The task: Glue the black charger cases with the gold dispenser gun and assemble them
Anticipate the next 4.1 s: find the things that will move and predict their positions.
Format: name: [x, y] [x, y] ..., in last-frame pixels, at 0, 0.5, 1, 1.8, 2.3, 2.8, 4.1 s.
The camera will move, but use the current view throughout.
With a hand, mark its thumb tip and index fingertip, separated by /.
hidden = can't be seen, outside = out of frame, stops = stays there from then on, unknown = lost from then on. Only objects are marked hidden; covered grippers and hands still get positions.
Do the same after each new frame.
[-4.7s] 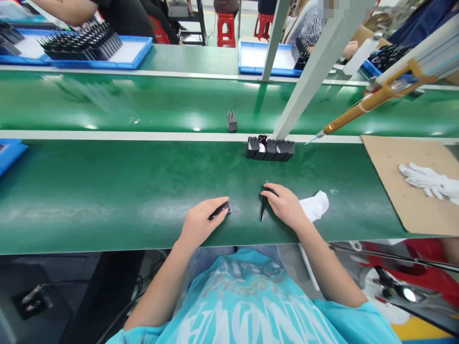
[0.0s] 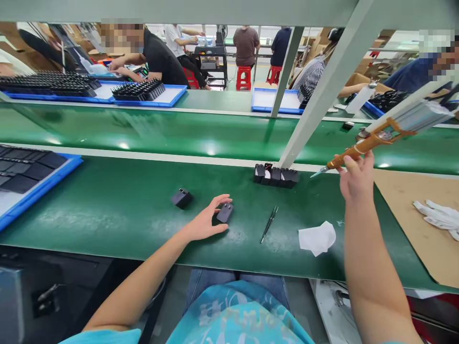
gold dispenser gun: [377, 137] [369, 171] [352, 173] [358, 184] [350, 186] [343, 193] [344, 199]
black charger case: [225, 212] [229, 219] [226, 218] [227, 221] [227, 231] [226, 231] [230, 232]
left hand: [227, 224]/[230, 196] [228, 209]/[235, 204] [233, 219]/[236, 205] [226, 223]/[231, 215] [227, 234]/[226, 215] [230, 239]/[229, 220] [238, 235]/[231, 223]
right hand: [341, 158]/[359, 148] [331, 181]/[329, 165] [312, 183]/[311, 168] [311, 196]/[313, 178] [302, 197]/[303, 176] [300, 206]/[290, 183] [302, 212]/[292, 185]

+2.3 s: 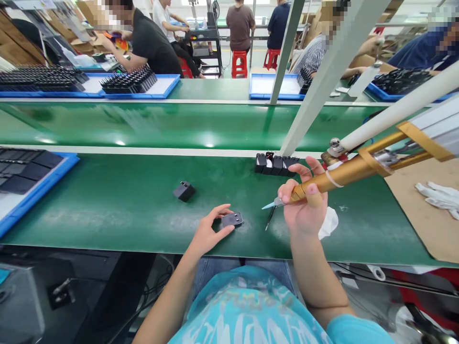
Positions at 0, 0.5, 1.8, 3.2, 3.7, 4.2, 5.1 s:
gold dispenser gun: [366, 164] [362, 169] [367, 174] [363, 162] [369, 158] [371, 159] [366, 162]
black charger case: [231, 221] [231, 221] [235, 221] [232, 214] [235, 217] [242, 216] [179, 191]
left hand: [232, 223]/[229, 206] [235, 228]/[233, 210] [242, 224]/[235, 213] [229, 205]/[237, 199] [241, 216]/[244, 210] [243, 217]/[247, 207] [187, 186]/[186, 179]
right hand: [308, 182]/[309, 161] [307, 191]/[296, 168] [311, 196]/[298, 170] [310, 176]/[301, 176] [315, 176]/[308, 176] stops

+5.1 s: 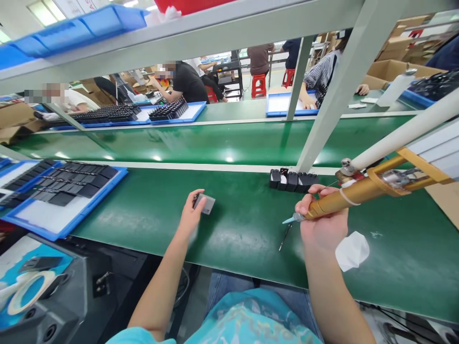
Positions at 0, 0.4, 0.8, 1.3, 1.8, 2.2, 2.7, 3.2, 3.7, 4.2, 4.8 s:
gold dispenser gun: [374, 184] [377, 184] [377, 184] [374, 180] [371, 180] [371, 182] [368, 183] [354, 175] [352, 179] stops
black charger case: [208, 205] [217, 211] [217, 213] [194, 188] [196, 193] stops
black charger case: [199, 202] [204, 213] [203, 216] [187, 185] [189, 190] stops
black charger case: [275, 179] [275, 179] [275, 179] [275, 179] [274, 177] [251, 208] [241, 216] [245, 220] [248, 229] [249, 228] [256, 227]
left hand: [206, 198]/[205, 192] [196, 199]/[205, 195] [195, 201]/[205, 198] [199, 188]/[196, 179] [277, 188]/[275, 166] [250, 218]/[257, 199] [242, 220]/[240, 203] [252, 228]/[247, 213] [255, 235]/[251, 222] [255, 233]/[250, 220] [264, 229]/[260, 216]
right hand: [331, 198]/[324, 195] [341, 198]/[330, 194] [341, 198]/[330, 194] [341, 194]/[330, 190] [341, 193]/[328, 191] [342, 195]/[329, 192] [351, 201]/[321, 190] [328, 201]/[308, 182] [329, 204]/[298, 191] [328, 207]/[298, 185] [322, 207]/[292, 192]

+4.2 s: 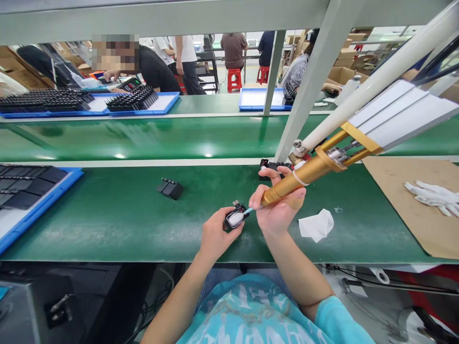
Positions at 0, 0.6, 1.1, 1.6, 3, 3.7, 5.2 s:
gold dispenser gun: [321, 163] [320, 162] [327, 160] [327, 162] [330, 163] [331, 162] hidden
black charger case: [174, 190] [174, 190] [174, 190] [174, 190] hidden [186, 193] [114, 231]
black charger case: [166, 187] [166, 187] [166, 187] [166, 187] hidden [177, 200] [106, 230]
black charger case: [235, 219] [242, 216] [230, 213] [231, 212] hidden [157, 207] [75, 238]
left hand: [240, 222]/[235, 211] [249, 217]/[244, 206] [233, 217]/[231, 204] [237, 212]/[240, 203] [189, 188]/[184, 179] [139, 202]/[164, 180] [100, 228]/[85, 216]
right hand: [304, 186]/[279, 171] [300, 186]/[274, 177] [314, 185]/[287, 168] [315, 182]/[292, 169] [318, 185]/[295, 169] [320, 184]/[302, 168] [187, 211]/[184, 191]

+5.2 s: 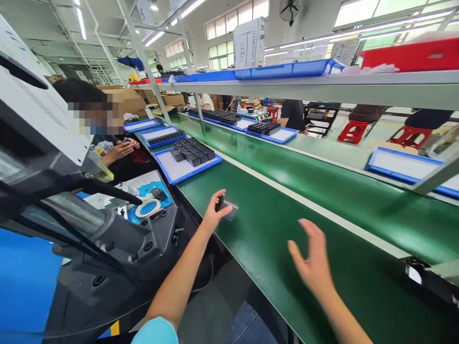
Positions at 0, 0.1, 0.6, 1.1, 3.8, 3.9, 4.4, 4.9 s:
black charger case: [232, 212] [212, 187] [187, 167] [188, 170] hidden hidden hidden hidden
black charger case: [227, 207] [207, 184] [185, 164] [183, 165] hidden hidden hidden hidden
black charger case: [220, 203] [203, 181] [183, 161] [180, 162] hidden hidden hidden hidden
black charger case: [416, 274] [416, 274] hidden hidden [381, 286] [372, 291] [355, 282] [352, 280]
left hand: [231, 205]/[225, 191] [214, 185]/[206, 173] [190, 166]/[186, 156] [189, 173]/[173, 160] [379, 340]/[375, 321] [375, 310]/[368, 294] [366, 310]/[357, 259] [347, 298]/[366, 277]
right hand: [295, 243]/[303, 224] [249, 233]/[246, 217] [221, 205]/[222, 199] [222, 206]/[223, 200] [365, 290]/[358, 247] [356, 299]/[350, 254] unknown

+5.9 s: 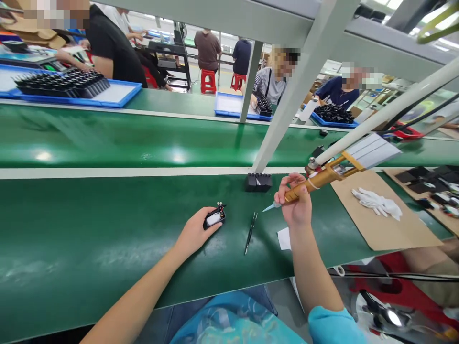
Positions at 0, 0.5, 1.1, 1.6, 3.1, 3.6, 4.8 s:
gold dispenser gun: hidden [290, 160] [280, 163] [289, 167] [348, 173] [350, 176] [372, 167]
black charger case: [214, 219] [211, 220] [210, 221] [217, 221] [212, 216] [210, 220] [158, 186]
left hand: [219, 222]/[217, 214] [217, 223]/[214, 211] [216, 225]/[214, 212] [220, 228]/[221, 210] [214, 218]/[219, 208] [216, 218]/[220, 208] [168, 186]/[162, 178]
right hand: [301, 184]/[292, 176] [279, 186]/[258, 175] [282, 190]/[258, 175] [283, 196]/[255, 178] [308, 192]/[283, 178] [307, 193]/[283, 180] [305, 187]/[291, 176]

